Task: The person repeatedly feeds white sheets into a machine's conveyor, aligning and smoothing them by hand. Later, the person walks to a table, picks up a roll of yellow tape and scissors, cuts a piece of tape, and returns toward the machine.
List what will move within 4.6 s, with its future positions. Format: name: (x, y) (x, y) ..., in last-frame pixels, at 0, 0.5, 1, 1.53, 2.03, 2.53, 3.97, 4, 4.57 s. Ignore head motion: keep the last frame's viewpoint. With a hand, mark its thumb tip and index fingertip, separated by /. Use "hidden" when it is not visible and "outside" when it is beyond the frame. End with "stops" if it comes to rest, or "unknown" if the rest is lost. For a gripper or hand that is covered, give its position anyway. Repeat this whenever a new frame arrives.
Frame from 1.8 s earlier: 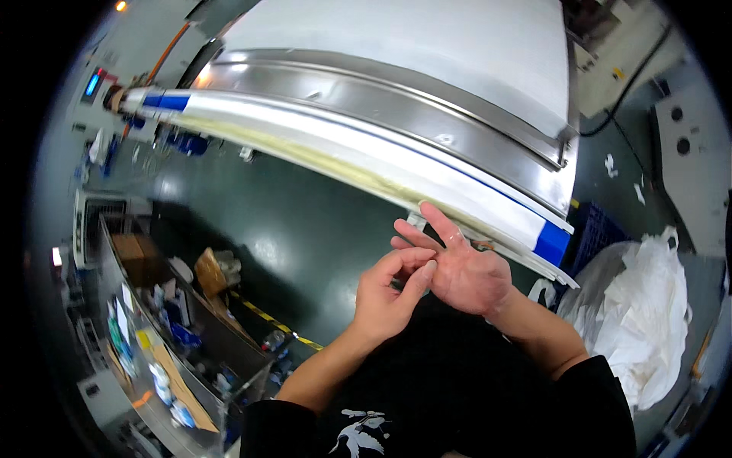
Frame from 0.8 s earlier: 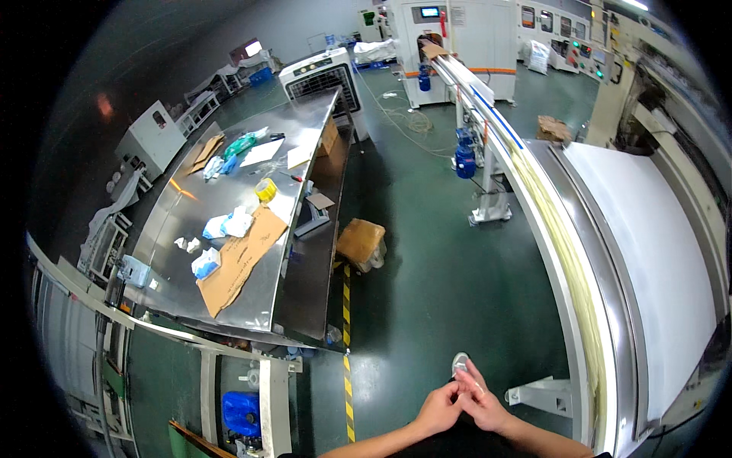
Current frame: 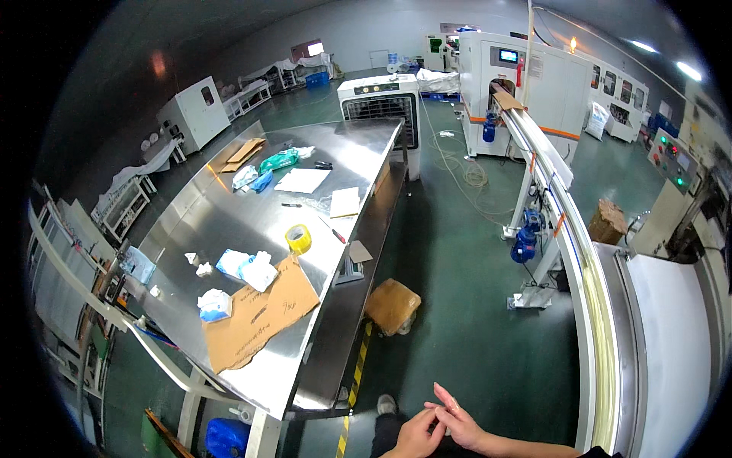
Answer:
left hand: (446, 421)/(445, 411) (405, 355)/(399, 351) (387, 331)/(380, 329) (366, 300)/(371, 301) (355, 281)/(353, 273) (351, 281)/(351, 271) (351, 298)/(351, 281) (352, 299)/(353, 282) (364, 304)/(367, 290)
right hand: (437, 411)/(436, 387) (405, 342)/(413, 328) (391, 319)/(396, 313) (366, 295)/(368, 282) (362, 279)/(359, 261) (357, 279)/(356, 260) (352, 291)/(337, 278) (352, 292)/(339, 279) (364, 316)/(360, 298)

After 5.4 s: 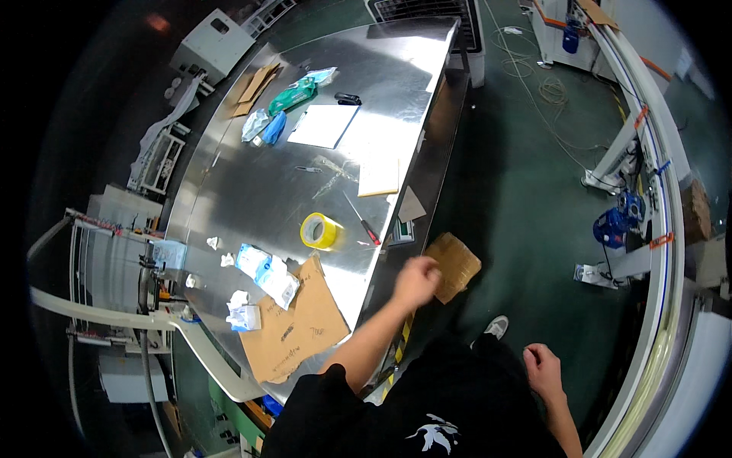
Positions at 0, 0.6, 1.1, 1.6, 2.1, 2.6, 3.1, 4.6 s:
yellow tape roll: (320, 231) (315, 231) (330, 167) (521, 123) (529, 38) (523, 22) (517, 22) outside
left hand: (432, 275)/(428, 266) (329, 239)/(316, 237) (346, 178)/(338, 178) (516, 113)/(516, 116) (512, 39)/(526, 41) (512, 27)/(525, 31) (510, 31)/(504, 32) outside
right hand: (526, 353)/(528, 350) (553, 293)/(555, 285) (539, 232)/(539, 227) (538, 153)/(533, 159) (553, 51)/(545, 55) (538, 28)/(535, 31) (521, 25)/(523, 27) outside

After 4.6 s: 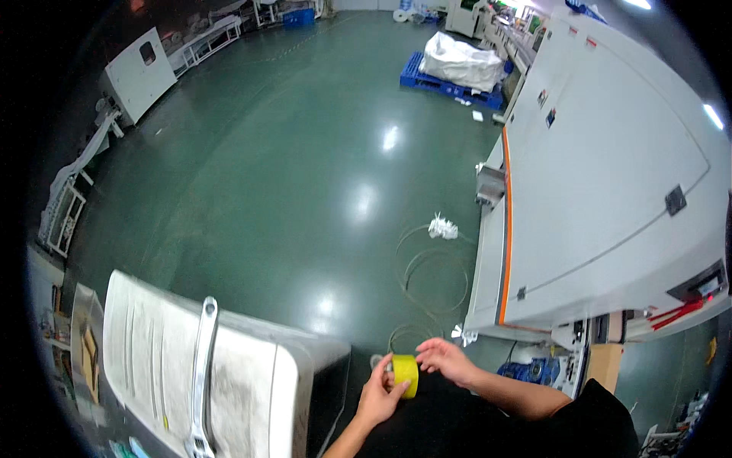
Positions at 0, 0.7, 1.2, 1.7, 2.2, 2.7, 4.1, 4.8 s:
yellow tape roll: (401, 376) (342, 240) (339, 156) (309, 121) (315, 104) (331, 67) (368, 21) (382, 14)
left hand: (405, 385)/(389, 357) (344, 240)/(328, 237) (339, 156)/(337, 152) (308, 121)/(310, 119) (314, 102)/(317, 99) (332, 64)/(333, 65) (368, 22)/(369, 23) (381, 15)/(383, 18)
right hand: (424, 356)/(419, 349) (342, 217)/(340, 219) (366, 163)/(365, 168) (337, 126)/(338, 129) (322, 101)/(323, 103) (333, 69)/(334, 71) (370, 20)/(371, 21) (385, 12)/(386, 11)

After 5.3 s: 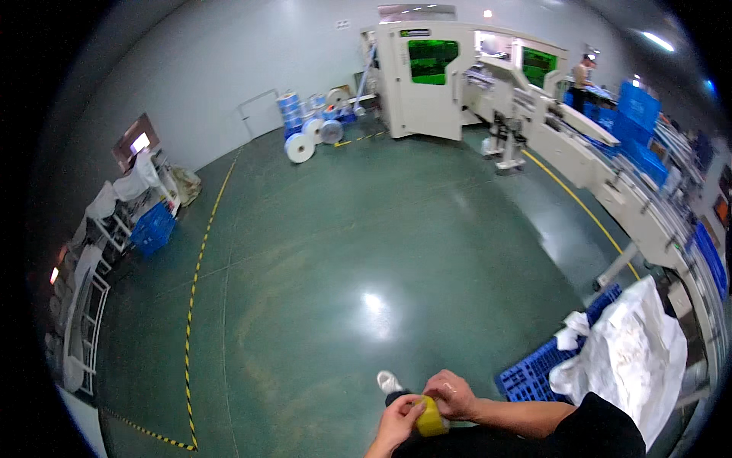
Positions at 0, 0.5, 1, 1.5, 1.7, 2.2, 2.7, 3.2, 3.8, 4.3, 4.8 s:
yellow tape roll: (429, 417) (361, 261) (330, 185) (320, 150) (321, 144) (318, 132) (322, 124) (312, 123) (311, 122) (300, 115) (269, 120)
left hand: (420, 406)/(420, 398) (363, 259)/(366, 258) (332, 187)/(335, 191) (322, 154)/(324, 158) (322, 147)/(323, 150) (319, 137)/(320, 139) (322, 124)/(324, 125) (310, 126)/(312, 129) (310, 125)/(311, 128) (300, 118)/(300, 120) (269, 120)/(269, 123)
right hand: (429, 393)/(428, 390) (368, 241)/(367, 236) (334, 172)/(333, 168) (325, 141)/(325, 140) (327, 136)/(328, 136) (322, 124)/(323, 125) (329, 120)/(330, 120) (314, 117)/(315, 118) (312, 116)/(311, 117) (298, 111)/(298, 111) (269, 118)/(268, 117)

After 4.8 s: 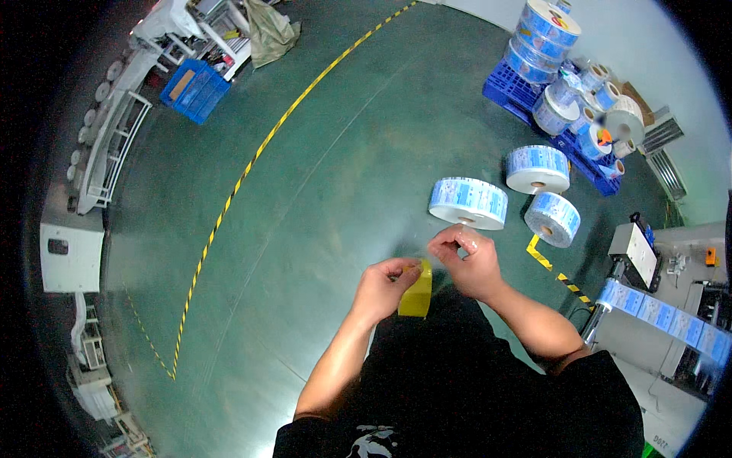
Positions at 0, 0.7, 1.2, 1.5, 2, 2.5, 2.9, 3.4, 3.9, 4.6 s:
yellow tape roll: (416, 290) (404, 55) outside outside outside outside stops
red and yellow handled scissors: (552, 17) (552, 17) (552, 17) (552, 17) (552, 17) (555, 17) outside outside outside outside
left hand: (420, 273)/(418, 266) (404, 81)/(403, 87) (431, 8)/(432, 13) outside/(454, 1) outside outside outside outside outside outside
right hand: (438, 249)/(440, 244) (421, 56)/(421, 51) outside outside (560, 30)/(568, 34) (552, 26)/(563, 30) outside outside outside outside

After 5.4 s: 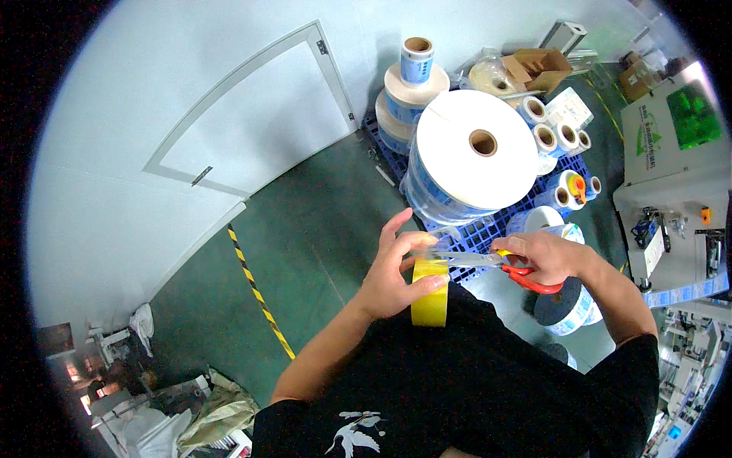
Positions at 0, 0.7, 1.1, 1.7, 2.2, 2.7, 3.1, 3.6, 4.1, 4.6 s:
yellow tape roll: (430, 292) (430, 294) (430, 297) (411, 286) (445, 217) (477, 171) stops
red and yellow handled scissors: (498, 260) (491, 260) (486, 262) (463, 259) (458, 216) (469, 177) (444, 269) (451, 275) stops
piece of clear tape: hidden (436, 237) (430, 236) (392, 231) (333, 220) (354, 228) (377, 193) (394, 189) (392, 198) (394, 203)
left hand: (440, 282)/(431, 243) (441, 282)/(435, 242) (442, 284)/(432, 234) (426, 294)/(394, 232) (367, 256)/(343, 227) (363, 259)/(360, 241) (388, 221)/(385, 203) (408, 234)/(400, 205) (406, 245)/(397, 209) (408, 247)/(397, 211)
right hand: (516, 277)/(494, 249) (510, 273)/(487, 249) (507, 273)/(486, 252) (452, 298)/(451, 261) (450, 234)/(463, 211) (466, 192)/(478, 175) (441, 296)/(433, 261) (444, 304)/(441, 262) (441, 306)/(434, 264) (441, 306)/(435, 266)

